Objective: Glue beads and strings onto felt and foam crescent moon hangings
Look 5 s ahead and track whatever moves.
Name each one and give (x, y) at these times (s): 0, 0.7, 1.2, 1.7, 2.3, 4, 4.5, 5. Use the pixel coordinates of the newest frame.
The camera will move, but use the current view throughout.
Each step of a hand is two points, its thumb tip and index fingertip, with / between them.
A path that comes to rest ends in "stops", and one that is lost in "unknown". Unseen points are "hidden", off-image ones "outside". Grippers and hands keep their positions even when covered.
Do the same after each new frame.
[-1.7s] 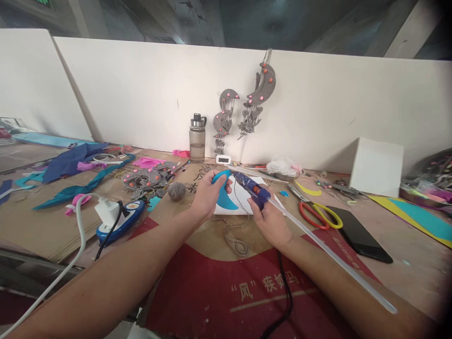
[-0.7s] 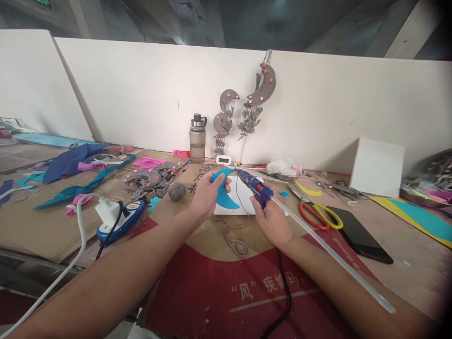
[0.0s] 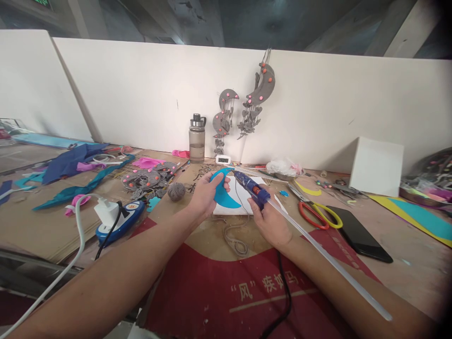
blue foam crescent moon: (220, 193) (220, 193) (220, 192) (220, 193) (221, 194) (222, 195) (210, 182) (215, 190)
right hand: (251, 199)/(253, 186) (251, 199)/(253, 186) (249, 201)/(251, 189) (249, 200)/(250, 188) (249, 200)/(251, 188) (251, 192)/(260, 202) (238, 170)/(233, 172) (248, 171)/(245, 174)

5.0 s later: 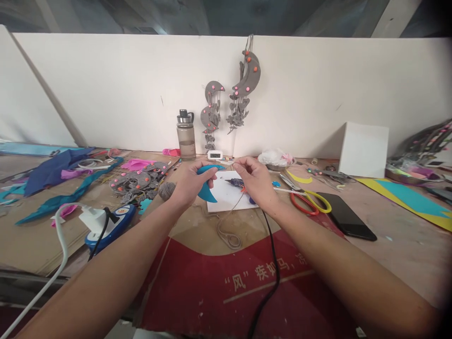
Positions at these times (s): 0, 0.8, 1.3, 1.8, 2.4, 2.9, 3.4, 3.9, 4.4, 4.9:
blue foam crescent moon: (204, 187) (207, 191) (208, 193) (208, 195) (210, 196) stops
left hand: (219, 169)/(215, 174) (219, 170)/(216, 179) (225, 175)/(221, 181) (224, 174)/(220, 180) (226, 176)/(222, 181) (223, 175)/(217, 181) (227, 178)/(223, 184) (224, 175)/(219, 186) (222, 176)/(217, 183) (225, 179)/(221, 184)
right hand: (235, 165)/(233, 168) (228, 179)/(224, 182) (234, 170)/(232, 174) (233, 168)/(232, 173) (227, 175)/(230, 176) (226, 181)/(226, 185) (235, 174)/(230, 178) (226, 177)/(228, 183) (227, 184)/(224, 192) (232, 178)/(230, 181)

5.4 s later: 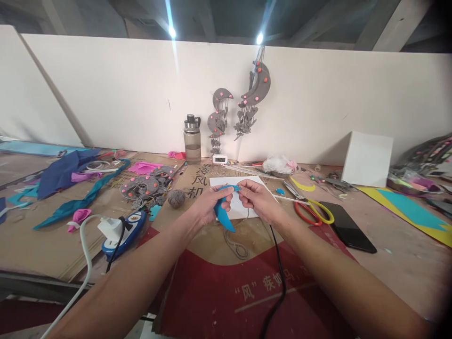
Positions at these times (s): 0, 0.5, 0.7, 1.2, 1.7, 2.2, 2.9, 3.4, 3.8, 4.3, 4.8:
blue foam crescent moon: (220, 210) (220, 209) (219, 210) (220, 209) (221, 210) (220, 209) (220, 201) (220, 210) stops
right hand: (237, 188)/(239, 192) (235, 194)/(233, 199) (235, 196)/(233, 199) (239, 191)/(235, 193) (242, 184)/(240, 187) (235, 193)/(231, 198) (239, 192)/(239, 194) (242, 186)/(243, 189) (233, 191)/(234, 197) (235, 197)/(234, 199) (242, 185)/(241, 189)

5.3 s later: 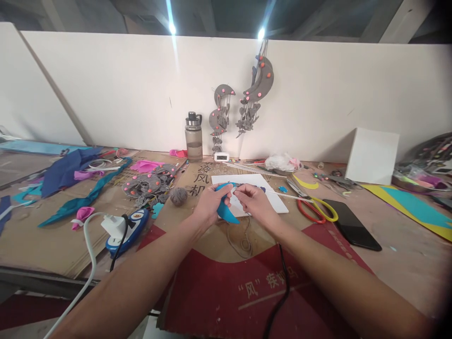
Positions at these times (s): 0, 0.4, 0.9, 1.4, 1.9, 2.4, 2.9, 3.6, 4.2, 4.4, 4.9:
left hand: (235, 185)/(229, 194) (234, 188)/(230, 195) (242, 192)/(234, 198) (236, 185)/(230, 194) (238, 189)/(233, 194) (239, 187)/(232, 195) (234, 186)/(229, 194) (237, 186)/(231, 195) (237, 188)/(231, 196) (242, 191)/(236, 196) (237, 185)/(231, 195)
right hand: (235, 191)/(237, 198) (237, 195)/(234, 199) (243, 184)/(243, 188) (236, 191)/(234, 197) (244, 188)/(240, 191) (238, 188)/(239, 194) (236, 198)/(233, 200) (238, 191)/(236, 197) (241, 193)/(238, 195) (247, 184)/(243, 189) (237, 192)/(232, 200)

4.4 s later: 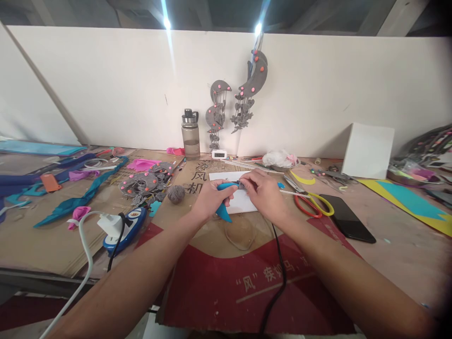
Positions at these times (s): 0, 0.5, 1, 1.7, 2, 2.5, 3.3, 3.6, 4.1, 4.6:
gray yarn strand: (242, 234) (242, 234) (242, 235) (240, 230) (239, 232) (238, 227) (235, 226) (234, 225) stops
left hand: (239, 187)/(233, 192) (234, 182)/(228, 191) (236, 184)/(230, 192) (234, 181)/(229, 190) (233, 183)/(228, 190) (238, 187)/(235, 191) (230, 183)/(227, 190) (234, 185)/(231, 191) (237, 186)/(232, 192) (230, 182)/(226, 190)
right hand: (244, 180)/(240, 185) (234, 189)/(229, 196) (239, 186)/(236, 190) (234, 188)/(230, 195) (234, 194)/(231, 197) (243, 180)/(241, 184) (233, 195)/(230, 199) (240, 185)/(236, 189) (236, 186)/(239, 190) (234, 193)/(230, 199)

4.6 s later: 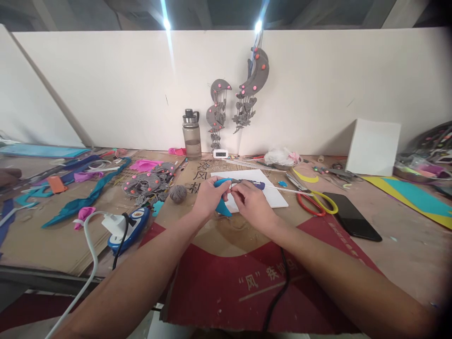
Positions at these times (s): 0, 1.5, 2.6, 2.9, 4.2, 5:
blue foam crescent moon: (221, 203) (221, 203) (224, 205) (224, 205) (226, 194) (228, 201)
gray yarn strand: (238, 221) (239, 217) (242, 212) stops
left hand: (232, 182)/(228, 189) (234, 182)/(229, 187) (241, 192)/(239, 191) (241, 189)/(236, 189) (240, 185)/(238, 185) (240, 183)/(236, 190)
right hand: (236, 192)/(231, 198) (233, 188)/(235, 193) (241, 183)/(242, 188) (240, 187)/(242, 190) (243, 185)/(246, 191) (242, 186)/(244, 183)

